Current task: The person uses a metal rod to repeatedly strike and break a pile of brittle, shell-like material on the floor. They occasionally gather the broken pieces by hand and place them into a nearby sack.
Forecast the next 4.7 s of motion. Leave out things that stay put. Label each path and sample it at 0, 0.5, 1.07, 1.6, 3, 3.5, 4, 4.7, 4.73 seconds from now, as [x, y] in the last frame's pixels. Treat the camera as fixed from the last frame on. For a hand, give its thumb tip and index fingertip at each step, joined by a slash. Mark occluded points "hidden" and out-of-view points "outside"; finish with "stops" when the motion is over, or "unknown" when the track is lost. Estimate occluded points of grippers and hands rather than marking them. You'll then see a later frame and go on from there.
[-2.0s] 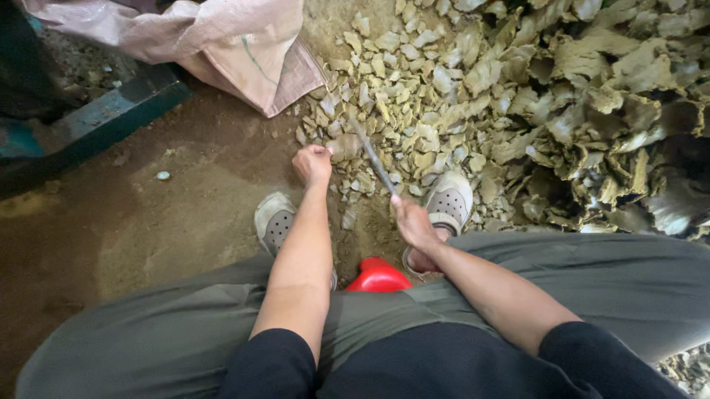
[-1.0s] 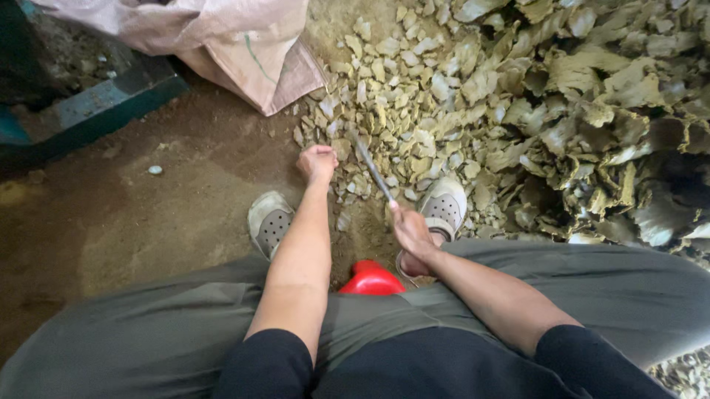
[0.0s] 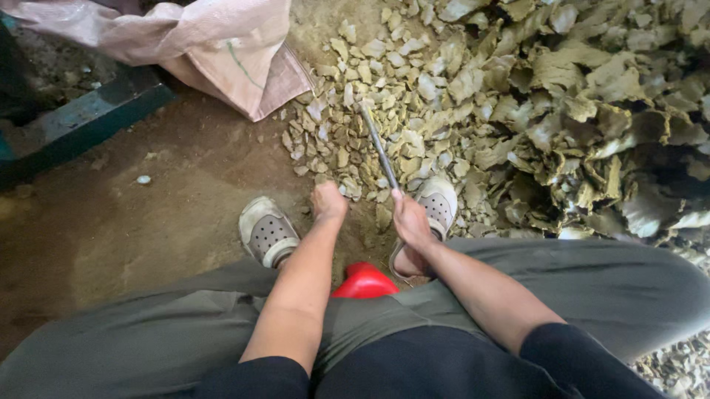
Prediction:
metal rod: [378, 147] [385, 144] [361, 149] [341, 128] [371, 60] [400, 35] [393, 60] [425, 127] [426, 129]
left hand: [336, 196]/[334, 194] [326, 146]/[320, 138] [296, 151]/[297, 148] [329, 177]/[322, 182] [321, 84]/[292, 62] [331, 81]/[305, 63] [401, 139]/[401, 116] [401, 183]/[415, 167] [402, 183]/[416, 168]
right hand: [398, 194]/[401, 208] [398, 179]/[404, 200] [386, 195]/[391, 210] [374, 171]/[380, 183] [387, 92]/[388, 81] [410, 89]/[412, 79] [410, 96]/[411, 90] [438, 157]/[435, 168] [439, 158]/[435, 169]

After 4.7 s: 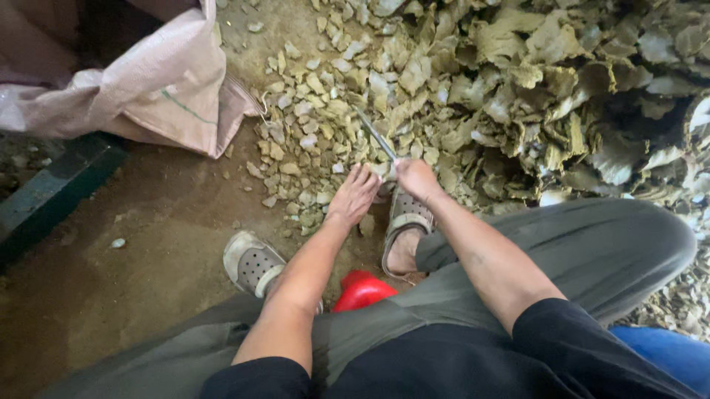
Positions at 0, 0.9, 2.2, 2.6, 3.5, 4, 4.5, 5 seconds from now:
metal rod: [377, 136] [487, 105] [339, 147] [337, 154] [342, 178] [355, 168] [390, 174] [334, 159]
left hand: [369, 194]/[379, 175] [341, 165]/[348, 162] [291, 156]/[287, 154] [306, 177]/[301, 171] [276, 174]/[254, 167] [328, 175]/[324, 170] [366, 196]/[370, 185] [289, 174]/[271, 159]
right hand: [397, 161]/[398, 172] [490, 160]/[480, 175] [369, 194]/[375, 205] [366, 194]/[374, 206] [368, 201]/[377, 213] [380, 204]/[381, 226] [403, 204]/[393, 218] [364, 202]/[362, 211]

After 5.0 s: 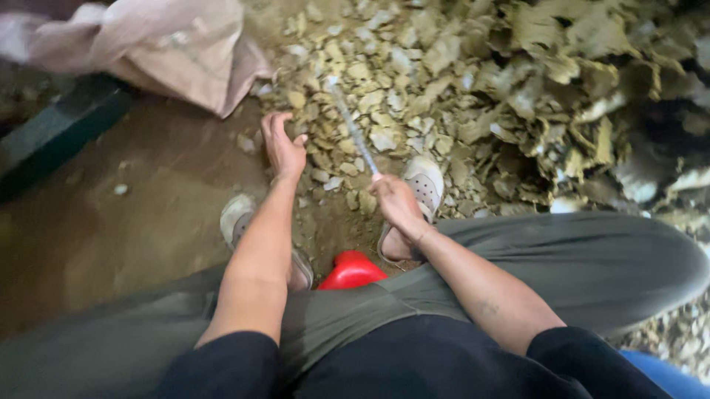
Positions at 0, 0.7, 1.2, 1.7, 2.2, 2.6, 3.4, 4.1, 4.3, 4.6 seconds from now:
metal rod: [354, 131] [326, 163] [342, 156] [331, 165] [349, 141] [345, 140] [369, 115] [446, 119] [450, 124] [430, 117]
left hand: [305, 139]/[289, 121] [292, 153]/[285, 142] [298, 150]/[286, 146] [287, 152]/[282, 138] [269, 150]/[247, 137] [264, 160]/[257, 146] [304, 117]/[292, 109] [391, 156]/[406, 144] [391, 140]/[406, 127] [386, 138]/[390, 130]
right hand: [377, 180]/[373, 189] [360, 197]/[371, 207] [368, 192]/[377, 200] [364, 199]/[375, 208] [370, 175]/[381, 186] [367, 176]/[366, 162] [391, 165]/[392, 149] [451, 171]/[450, 155] [448, 172]/[452, 156] [434, 171]/[438, 154]

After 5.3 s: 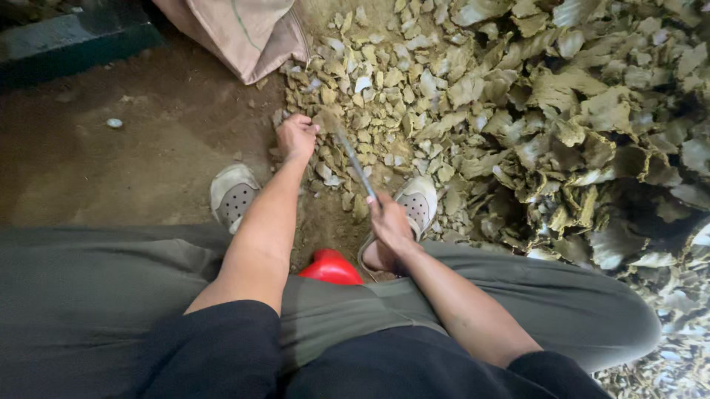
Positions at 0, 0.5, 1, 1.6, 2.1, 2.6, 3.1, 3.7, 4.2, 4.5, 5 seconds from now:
metal rod: [354, 161] [354, 162] [366, 145] [374, 158] [374, 158] [374, 161] [367, 161] [363, 157] [354, 169] [351, 173] [371, 142]
left hand: [316, 127]/[309, 122] [312, 128]/[314, 124] [311, 128]/[312, 126] [360, 216]/[359, 203] [350, 215]/[349, 214] [325, 123]/[318, 121] [319, 140]/[322, 131] [301, 130]/[297, 126] [302, 129]/[305, 123] [306, 134]/[310, 127] [333, 174]/[324, 154]
right hand: [371, 197]/[376, 190] [373, 196]/[378, 211] [384, 197]/[386, 210] [387, 199]/[386, 216] [391, 203]/[394, 217] [389, 198]/[387, 220] [383, 198]/[381, 213] [381, 200]/[386, 215] [372, 204]/[378, 222] [371, 208]/[380, 225] [385, 194]/[388, 210]

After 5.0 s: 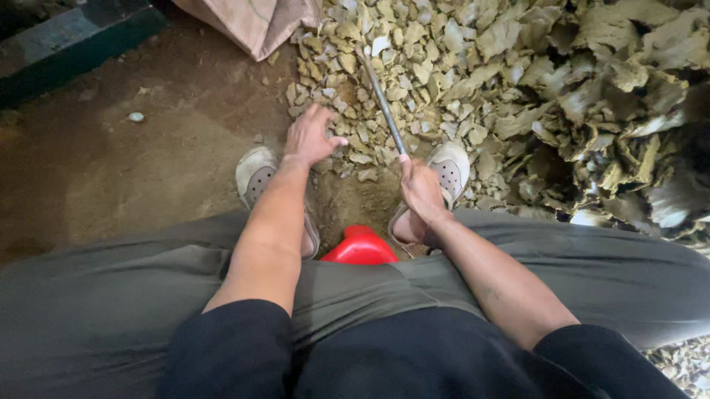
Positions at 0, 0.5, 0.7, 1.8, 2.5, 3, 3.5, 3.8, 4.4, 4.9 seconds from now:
metal rod: [383, 104] [390, 108] [373, 142] [478, 102] [459, 112] [453, 33] [427, 44] [463, 87] hidden hidden
left hand: [344, 144]/[333, 123] [349, 115]/[332, 100] [344, 110]/[334, 115] [338, 102]/[325, 114] [313, 103]/[290, 93] [283, 91]/[254, 82] [307, 48]/[289, 35] [303, 11]/outside [329, 28]/[316, 5] [276, 80]/[249, 60]
right hand: [401, 161]/[406, 177] [408, 166]/[409, 179] [395, 173]/[402, 188] [448, 143]/[433, 162] [436, 150]/[436, 158] [445, 90]/[441, 107] [465, 93]/[473, 110] [488, 133]/[497, 159] outside [390, 31]/[395, 10]

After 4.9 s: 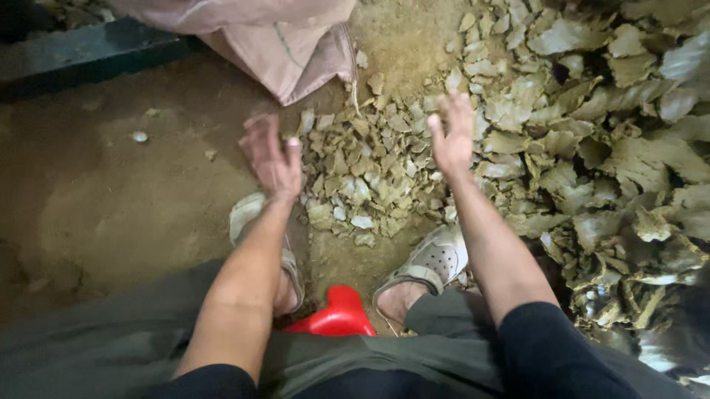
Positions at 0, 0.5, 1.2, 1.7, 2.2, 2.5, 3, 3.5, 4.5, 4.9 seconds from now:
handful of broken flakes: hidden [350, 151] [351, 172] [360, 162] [369, 90] outside hidden hidden hidden hidden
left hand: [299, 136]/[275, 110] [311, 140]/[281, 115] [335, 169]/[316, 130] [367, 160]/[347, 135] [384, 80]/[353, 43] outside [333, 106]/[317, 92] [333, 88]/[314, 63] [286, 144]/[283, 130] [303, 140]/[276, 118]
right hand: [430, 115]/[440, 92] [396, 141]/[399, 114] [376, 179]/[369, 151] [376, 152]/[374, 137] [406, 65]/[382, 36] outside [392, 36]/[402, 18] [328, 64]/[336, 33] [342, 212]/[315, 196] [393, 160]/[430, 138]

